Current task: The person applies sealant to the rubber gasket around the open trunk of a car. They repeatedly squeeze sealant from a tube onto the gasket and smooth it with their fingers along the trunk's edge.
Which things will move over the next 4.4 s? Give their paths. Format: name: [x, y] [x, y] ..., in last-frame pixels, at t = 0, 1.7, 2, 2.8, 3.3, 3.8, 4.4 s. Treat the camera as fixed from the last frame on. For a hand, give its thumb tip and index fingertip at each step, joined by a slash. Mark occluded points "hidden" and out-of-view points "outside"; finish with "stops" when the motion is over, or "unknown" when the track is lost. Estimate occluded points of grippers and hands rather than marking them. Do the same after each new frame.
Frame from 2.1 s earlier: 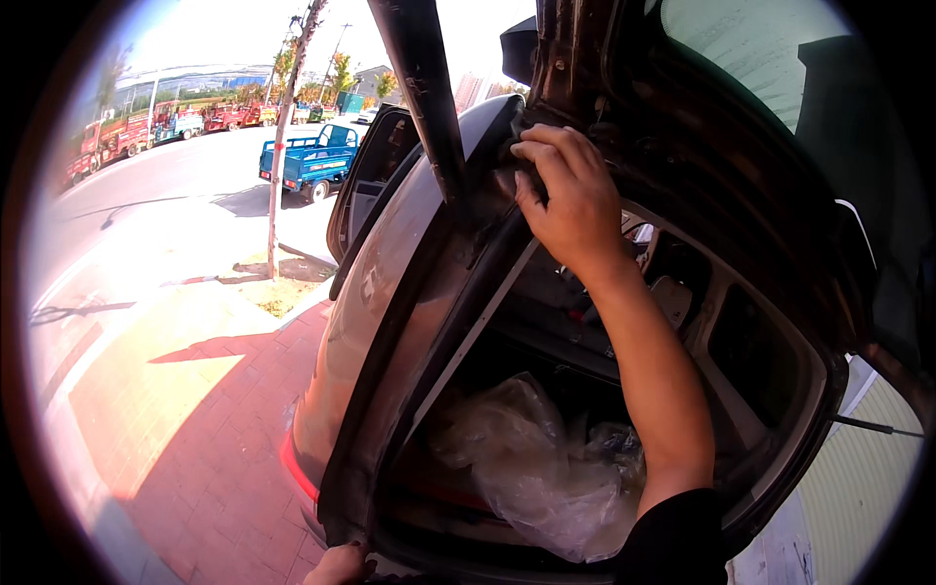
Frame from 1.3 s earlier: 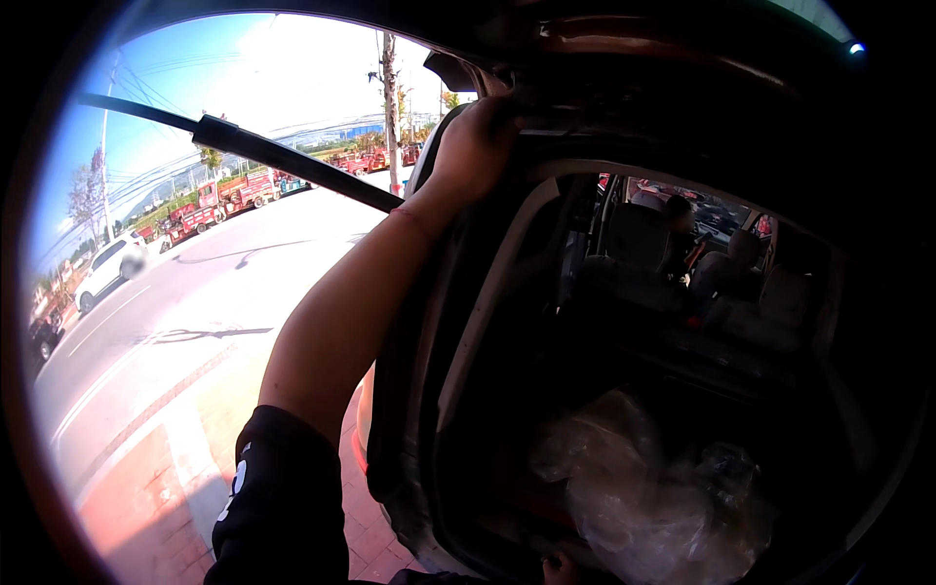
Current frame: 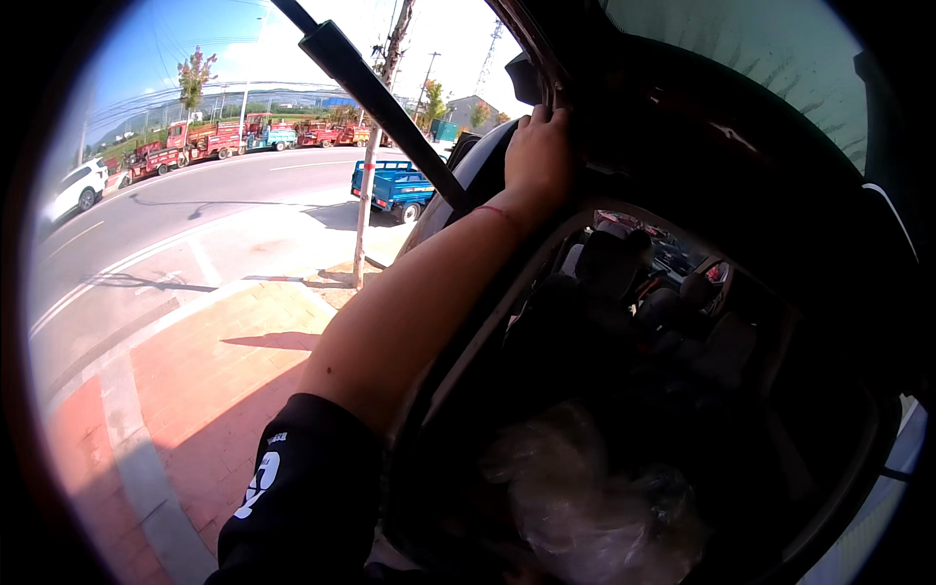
black tape roll with blue label: hidden [500, 531] [528, 518] [524, 503] [508, 528] [563, 566] outside
right hand: [502, 573]/[507, 565] [497, 540]/[501, 531] [522, 522]/[528, 511] [533, 535]/[535, 516] [514, 547]/[499, 528] outside outside

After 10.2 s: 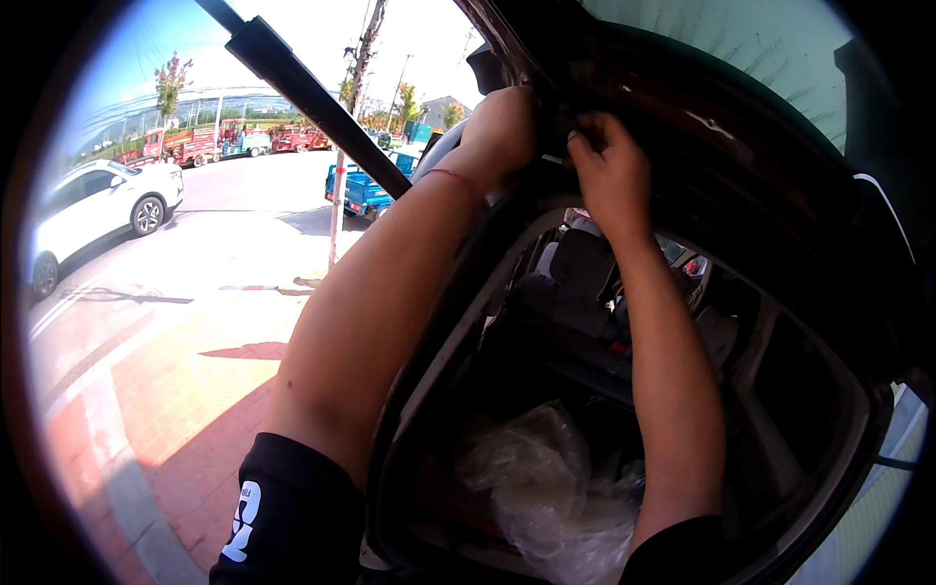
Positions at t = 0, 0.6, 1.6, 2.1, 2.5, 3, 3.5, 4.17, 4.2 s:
left hand: [530, 117]/[524, 112] [543, 147]/[534, 117] [549, 142]/[554, 141] [552, 154]/[540, 129] [560, 153]/[546, 141] [545, 130]/[542, 137] [543, 157]/[548, 136] [546, 164]/[542, 129] [548, 165]/[544, 130]
right hand: [571, 135]/[577, 125] [572, 132]/[576, 122] [579, 146]/[574, 136] [549, 157]/[560, 138] [541, 109]/[560, 108] [560, 128]/[576, 121] [566, 120]/[570, 117] [570, 145]/[574, 124] [570, 145]/[573, 125]

